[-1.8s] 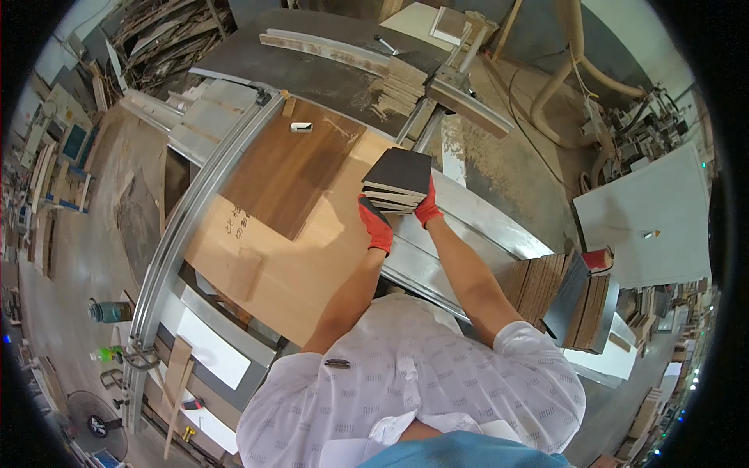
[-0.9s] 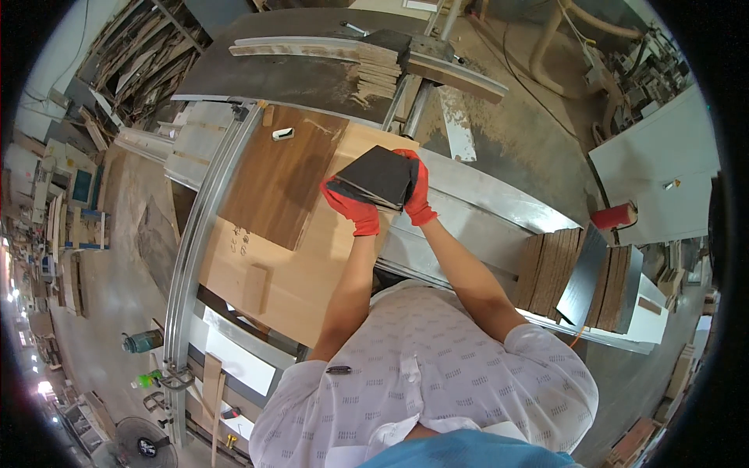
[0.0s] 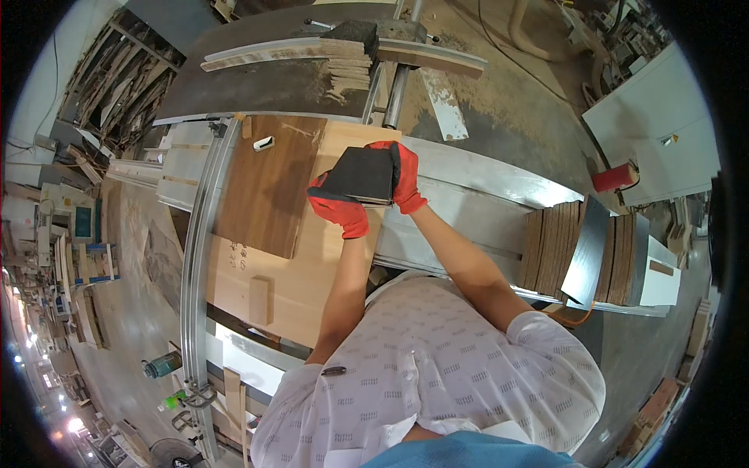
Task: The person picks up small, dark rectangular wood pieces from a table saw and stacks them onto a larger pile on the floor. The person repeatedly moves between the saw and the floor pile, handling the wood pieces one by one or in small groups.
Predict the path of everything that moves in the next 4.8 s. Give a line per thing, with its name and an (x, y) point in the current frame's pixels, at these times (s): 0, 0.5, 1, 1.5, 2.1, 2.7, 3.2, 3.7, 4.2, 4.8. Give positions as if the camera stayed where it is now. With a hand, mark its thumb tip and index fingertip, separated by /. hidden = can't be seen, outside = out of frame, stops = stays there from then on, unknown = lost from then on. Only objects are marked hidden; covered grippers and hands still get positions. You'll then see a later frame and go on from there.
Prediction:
stack of dark trapezoid wood pieces: (359, 177) (355, 177) (358, 179) (360, 177) (365, 174) (368, 174) stops
left hand: (318, 183)/(322, 174) (306, 194)/(320, 177) (322, 201)/(327, 188) (351, 215)/(347, 210) (357, 212)/(348, 205) (353, 210)/(345, 208) (350, 208)/(342, 198) (348, 209)/(339, 195) stops
right hand: (384, 151)/(373, 152) (403, 147)/(381, 146) (395, 148)/(381, 149) (399, 205)/(399, 191) (389, 206)/(398, 200) (390, 206)/(401, 201) (393, 204)/(409, 201) (396, 200)/(413, 197) (396, 196)/(415, 193) (397, 195)/(418, 191)

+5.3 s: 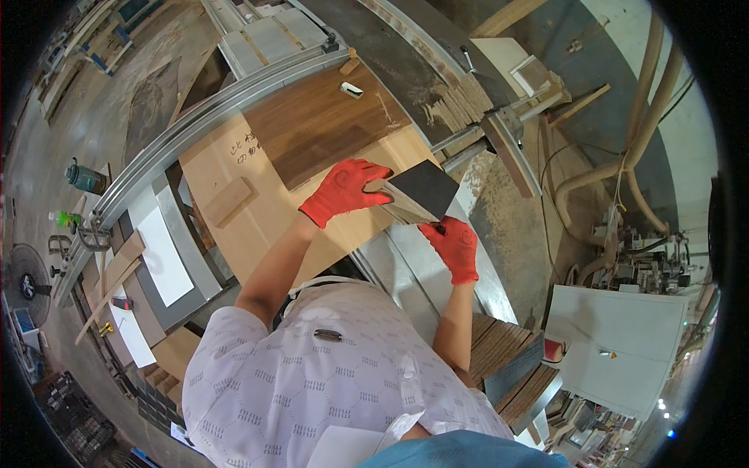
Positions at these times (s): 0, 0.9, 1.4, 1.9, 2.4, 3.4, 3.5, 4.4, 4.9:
left hand: (387, 194)/(385, 179) (372, 203)/(370, 192) (374, 201)/(374, 189) (376, 203)/(376, 189) (373, 205)/(368, 193) (371, 197)/(361, 190) (371, 197)/(361, 190) (376, 196)/(365, 188) (378, 194)/(370, 186)
right hand: (423, 225)/(437, 233) (400, 225)/(408, 224) (403, 225)/(409, 229) (405, 225)/(411, 228) (401, 229)/(407, 229) (408, 223)/(415, 231) (409, 223)/(416, 231) (412, 225)/(420, 230) (425, 228)/(428, 228)

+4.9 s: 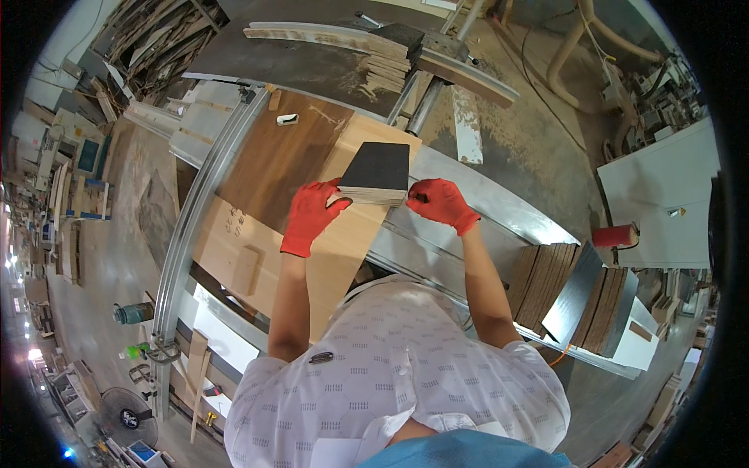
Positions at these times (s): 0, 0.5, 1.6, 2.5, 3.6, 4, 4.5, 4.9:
stack of dark trapezoid wood pieces: (377, 172) (376, 171) (371, 169) (360, 176) (407, 165) (387, 165) (378, 179) (373, 204)
left hand: (348, 199)/(338, 196) (343, 196)/(334, 192) (325, 199)/(345, 202) (361, 185)/(360, 169) (378, 167)/(373, 161) (346, 171)/(365, 168) (335, 180)/(353, 173) (348, 185)/(366, 183)
right hand: (411, 201)/(417, 198) (404, 199)/(415, 194) (403, 143)/(390, 153) (392, 168)/(381, 168) (412, 166)/(398, 168) (394, 165)/(379, 169) (387, 164)/(370, 171) (400, 195)/(382, 197)

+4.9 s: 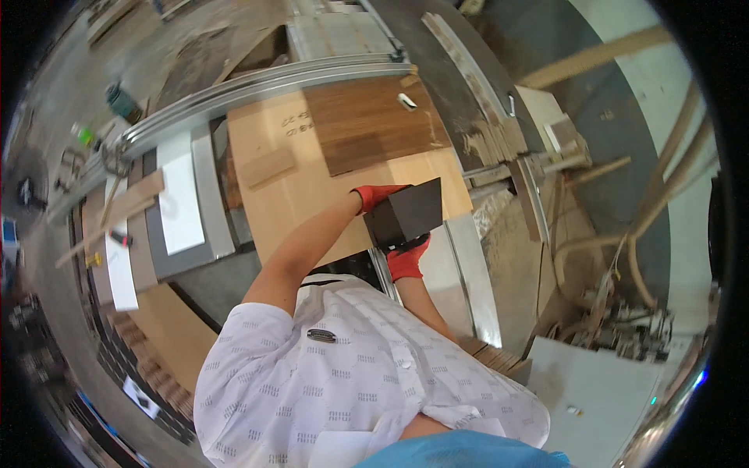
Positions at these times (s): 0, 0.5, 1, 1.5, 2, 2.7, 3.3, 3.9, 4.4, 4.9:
stack of dark trapezoid wood pieces: (405, 214) (410, 228) (410, 227) (396, 213) (394, 217) (408, 221) (362, 234) (278, 317) (203, 388) (160, 401)
left hand: (407, 185)/(414, 195) (358, 207)/(379, 214) (369, 208)/(392, 212) (372, 195)/(385, 203) (380, 197)/(390, 198) (396, 197)/(407, 202) (325, 232)/(345, 229) (226, 347)/(245, 325) (186, 418)/(187, 399) (151, 413)/(151, 397)
right hand: (430, 226)/(412, 215) (415, 224)/(418, 209) (417, 227)/(417, 211) (423, 215)/(411, 204) (422, 232)/(408, 221) (431, 226)/(414, 210) (384, 223)/(363, 221) (296, 291)/(281, 296) (203, 365)/(201, 375) (136, 375)/(140, 394)

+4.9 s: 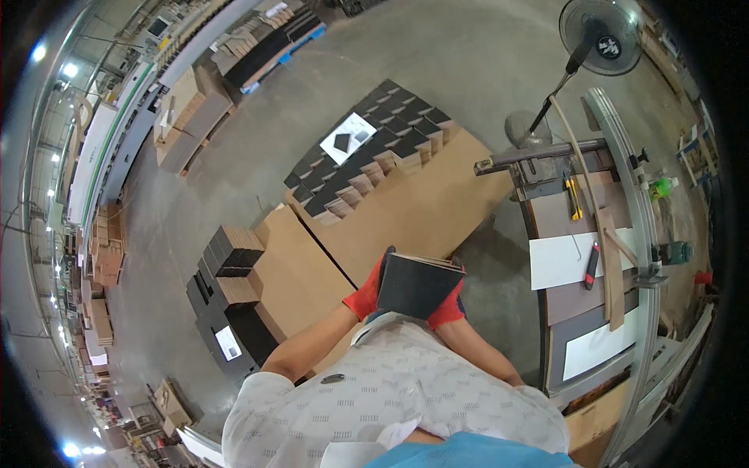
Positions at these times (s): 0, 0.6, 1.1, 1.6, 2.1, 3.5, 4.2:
stack of dark trapezoid wood pieces: (418, 285) (414, 192) (394, 174) (396, 171) (397, 177) (387, 157) (390, 164)
left hand: (391, 252)/(417, 261) (396, 202)/(407, 206) (390, 184)/(395, 184) (392, 175)/(395, 179) (381, 202)/(392, 200) (378, 173)/(387, 170) (393, 178)/(386, 176)
right hand: (456, 257)/(424, 246) (441, 202)/(416, 200) (420, 188)/(409, 185) (418, 186)/(408, 184) (419, 183)/(407, 181) (415, 163)/(402, 158) (438, 224)/(431, 231)

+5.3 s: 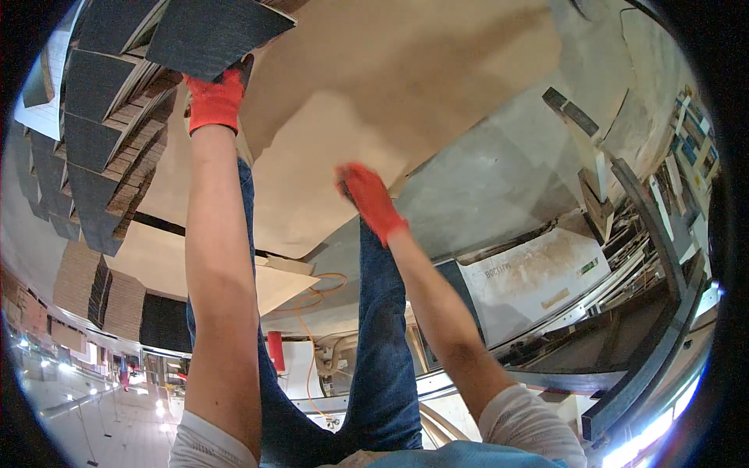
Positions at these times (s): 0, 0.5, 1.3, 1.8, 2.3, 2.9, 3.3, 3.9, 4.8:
stack of dark trapezoid wood pieces: (217, 33) (223, 39) (234, 16) (234, 16) (234, 16) hidden hidden hidden hidden
left hand: (244, 52)/(226, 28) (237, 49)/(225, 29) (187, 199)/(202, 191) (309, 350)/(307, 346) (312, 368)/(282, 356) (323, 366)/(309, 359) (393, 346)/(381, 342) (464, 374)/(458, 365) (480, 381)/(472, 374)
right hand: (346, 172)/(338, 172) (295, 54)/(294, 58) (411, 260)/(409, 244) (452, 300)/(453, 293) (472, 263)/(477, 255) (455, 359)/(453, 350) (436, 382)/(436, 376) (453, 385)/(454, 381) (456, 386)/(459, 380)

